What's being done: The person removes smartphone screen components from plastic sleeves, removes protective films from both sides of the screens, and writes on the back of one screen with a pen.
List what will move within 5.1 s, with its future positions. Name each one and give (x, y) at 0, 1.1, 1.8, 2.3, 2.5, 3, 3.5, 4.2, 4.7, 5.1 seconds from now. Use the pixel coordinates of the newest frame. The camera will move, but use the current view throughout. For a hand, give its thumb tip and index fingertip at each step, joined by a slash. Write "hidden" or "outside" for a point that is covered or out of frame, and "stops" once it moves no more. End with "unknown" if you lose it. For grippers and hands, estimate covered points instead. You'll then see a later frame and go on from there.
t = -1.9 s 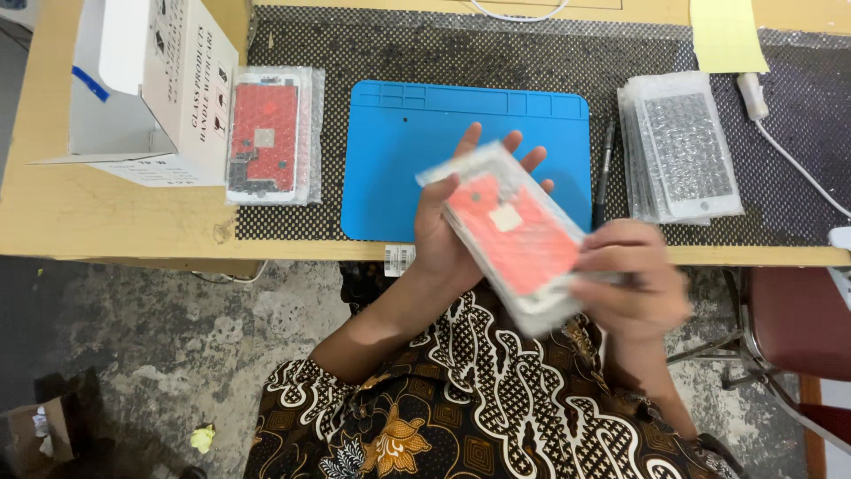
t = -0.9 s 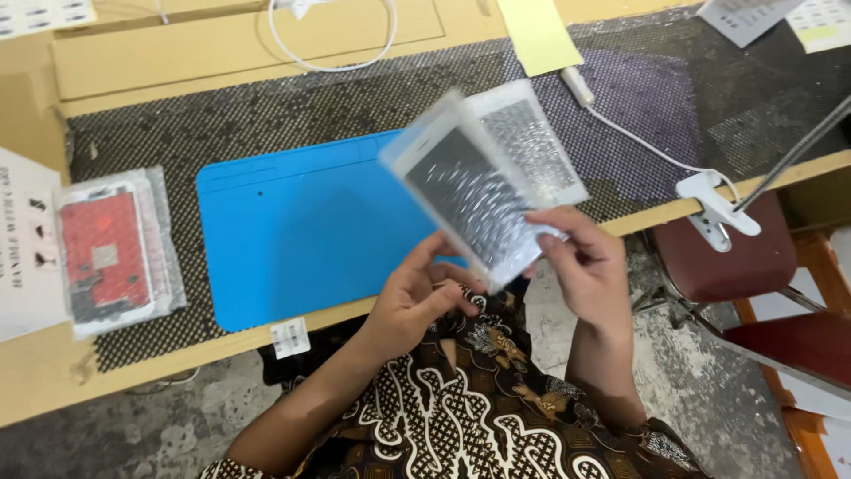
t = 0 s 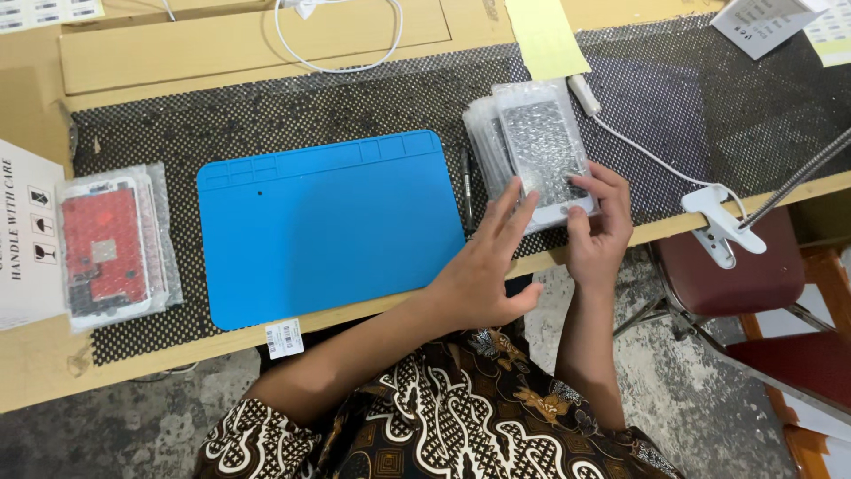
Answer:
white phone screen in bubble sleeve: (543, 153) (478, 195) stops
phone screen with red backing: (105, 249) (105, 249) (163, 243) (197, 253) (272, 236) (296, 247) (311, 260) (322, 261) (314, 261) (316, 267)
clear bubble wrap sleeve: (112, 249) (112, 249) (167, 242) (203, 249) (277, 234) (301, 245) (317, 261) stops
left hand: (542, 281)/(539, 192) (463, 354)/(485, 326) (223, 276)/(186, 262) (225, 285)/(163, 224) (296, 268)/(255, 200) (304, 284)/(251, 225) (310, 288)/(247, 224) (317, 293)/(246, 223) (320, 292)/(251, 221) (323, 291)/(276, 223)
right hand: (570, 204)/(572, 181) (550, 298)/(543, 284) (369, 255)/(369, 260) (369, 246)/(361, 247) (376, 231)/(375, 214) (381, 229)/(379, 211) (382, 229)/(392, 238) (396, 223)/(401, 243) (379, 233)/(380, 243) (372, 236)/(360, 256)

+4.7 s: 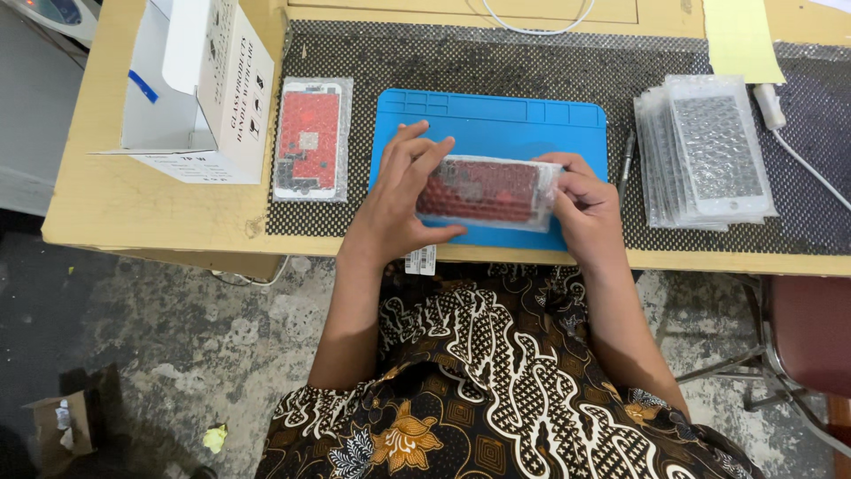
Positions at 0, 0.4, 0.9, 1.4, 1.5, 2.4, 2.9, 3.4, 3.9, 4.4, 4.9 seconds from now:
phone screen with red backing: (485, 192) (484, 197) (503, 196) (521, 196) (518, 197) (524, 201) (569, 201) (561, 185) (544, 191) (542, 186) (618, 167)
clear bubble wrap sleeve: (487, 193) (487, 198) (501, 196) (498, 196) (494, 197) (478, 198) (485, 202) (477, 189) (460, 188) (460, 189) (428, 146)
left hand: (470, 226)/(452, 137) (468, 227)/(467, 146) (461, 230)/(471, 152) (453, 226)/(464, 152) (455, 231)/(460, 153) (467, 242)/(455, 153) (447, 233)/(464, 171) (422, 233)/(462, 168) (495, 244)/(482, 128) (494, 234)/(507, 141) (457, 196)/(437, 99)
right hand: (539, 186)/(535, 196) (536, 186)/(516, 202) (564, 172)/(547, 193) (587, 164)/(568, 180) (581, 166)/(566, 183) (592, 168)/(573, 192) (647, 163)/(620, 181) (644, 146)/(617, 163) (627, 161)/(602, 178) (627, 154)/(602, 176) (726, 144)/(693, 151)

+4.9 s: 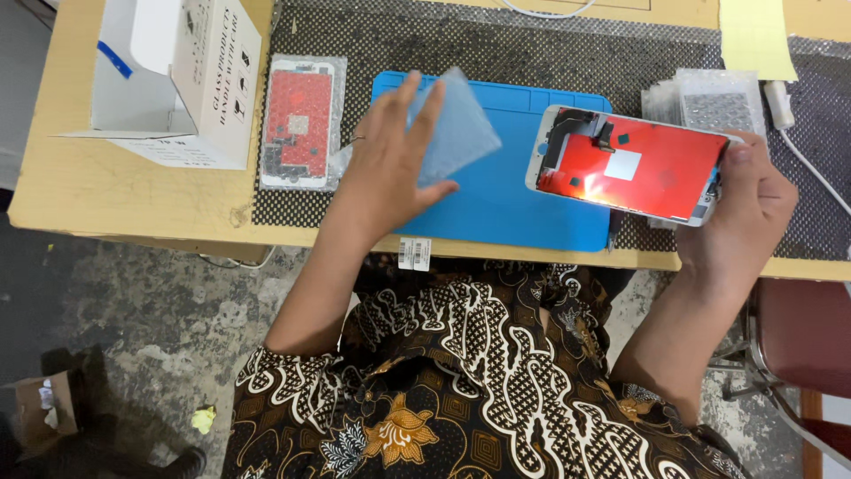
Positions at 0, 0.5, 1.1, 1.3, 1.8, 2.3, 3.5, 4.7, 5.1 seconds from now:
phone screen with red backing: (628, 165) (575, 191) (539, 213) (533, 208) (497, 173) (464, 139) (462, 145) (466, 134) (461, 137)
clear bubble wrap sleeve: (428, 136) (408, 145) (387, 142) stops
left hand: (455, 187)/(438, 83) (441, 183)/(414, 145) (438, 141)/(457, 160) (425, 152)/(456, 170) (455, 228)/(469, 205) (449, 211)/(445, 178) (440, 180)/(428, 198) (427, 174)/(429, 146) (424, 180)/(432, 163)
right hand: (740, 143)/(705, 149) (671, 163)/(642, 177) (613, 154)/(598, 188) (588, 129)/(571, 165) (575, 31)/(499, 72) (463, 189)/(496, 111) (459, 190)/(502, 112) (464, 181)/(515, 106) (459, 183)/(507, 107)

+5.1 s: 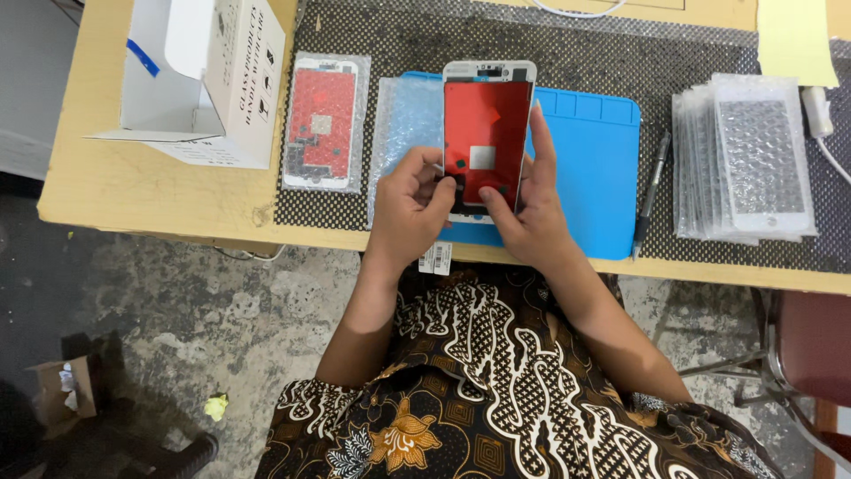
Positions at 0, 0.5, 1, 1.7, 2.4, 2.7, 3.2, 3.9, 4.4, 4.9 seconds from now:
phone screen with red backing: (487, 141) (487, 141) (493, 142) (496, 142) (503, 142) stops
left hand: (448, 184)/(456, 166) (454, 179)/(460, 171) (445, 181)/(467, 160) (439, 184)/(463, 157) (469, 195)/(471, 162) (469, 192)/(470, 161) (479, 213)/(468, 161) (446, 181)/(450, 143) (451, 187)/(450, 150) (473, 227)/(469, 145)
right hand: (483, 187)/(537, 112) (459, 199)/(535, 110) (474, 189)/(538, 104) (471, 194)/(471, 175) (486, 196)/(500, 153) (489, 187)/(510, 155) (498, 177)/(511, 162) (493, 177)/(508, 162) (493, 179)/(508, 161) (505, 177)/(515, 155)

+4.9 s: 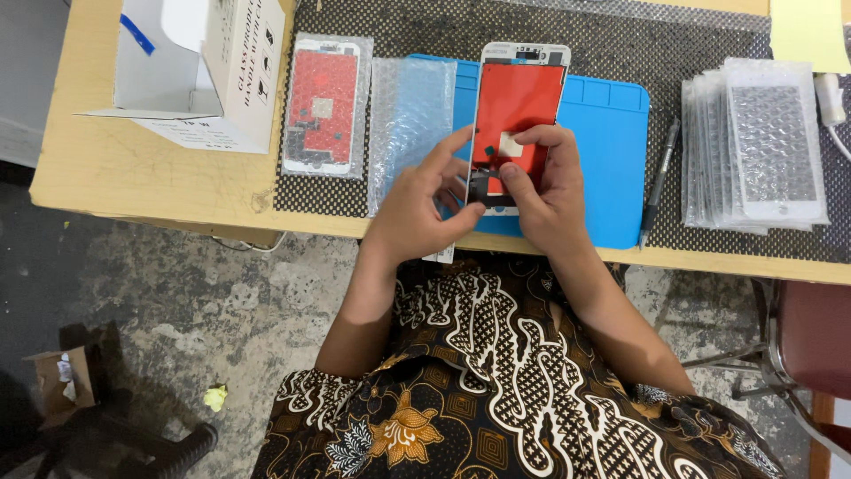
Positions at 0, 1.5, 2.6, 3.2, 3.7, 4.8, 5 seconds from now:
phone screen with red backing: (517, 128) (492, 133) (469, 108) (483, 115) (480, 111) (469, 112) (469, 112)
left hand: (479, 213)/(477, 129) (459, 192)/(447, 109) (477, 188)/(459, 130) (471, 184)/(462, 135) (468, 181)/(458, 129) stops
right hand: (513, 163)/(524, 140) (522, 183)/(504, 121) (481, 185)/(497, 147) (492, 164)/(495, 166) (493, 167)/(496, 169) (482, 176)/(508, 197) (484, 179)/(516, 198)

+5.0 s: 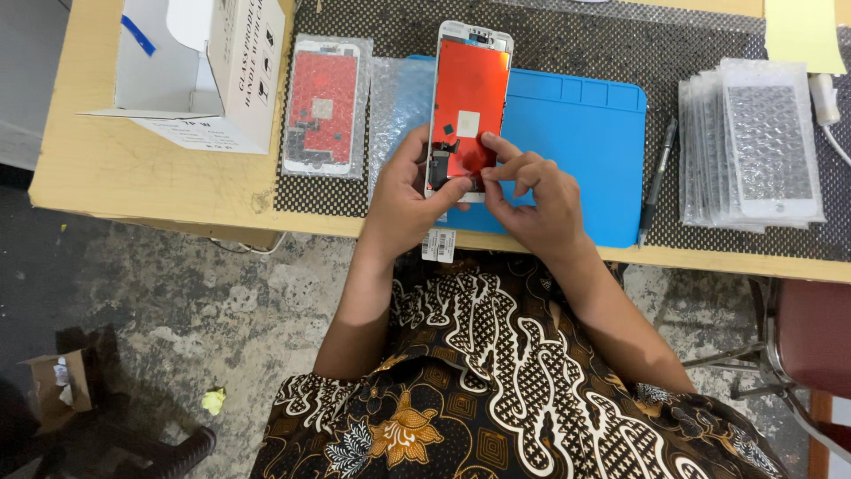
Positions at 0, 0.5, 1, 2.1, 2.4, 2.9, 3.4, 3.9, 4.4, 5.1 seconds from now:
phone screen with red backing: (469, 112) (468, 111) (453, 98) (420, 93) (424, 96) (453, 101) (495, 122) (478, 112) (481, 114) (492, 121)
left hand: (471, 180)/(457, 128) (468, 179)/(453, 128) (465, 173)/(442, 120) (446, 171)/(413, 123) (449, 173)/(415, 123) (458, 175)/(438, 131) (482, 185)/(484, 131) (468, 182)/(457, 131) (467, 184)/(460, 134) (476, 183)/(475, 128)
right hand: (485, 179)/(516, 197) (484, 180)/(518, 199) (479, 187)/(499, 205) (474, 188)/(478, 210) (474, 192)/(481, 211) (483, 188)/(489, 211) (490, 169)/(508, 183) (496, 171)/(492, 161) (488, 168)/(482, 174) (486, 165)/(491, 174)

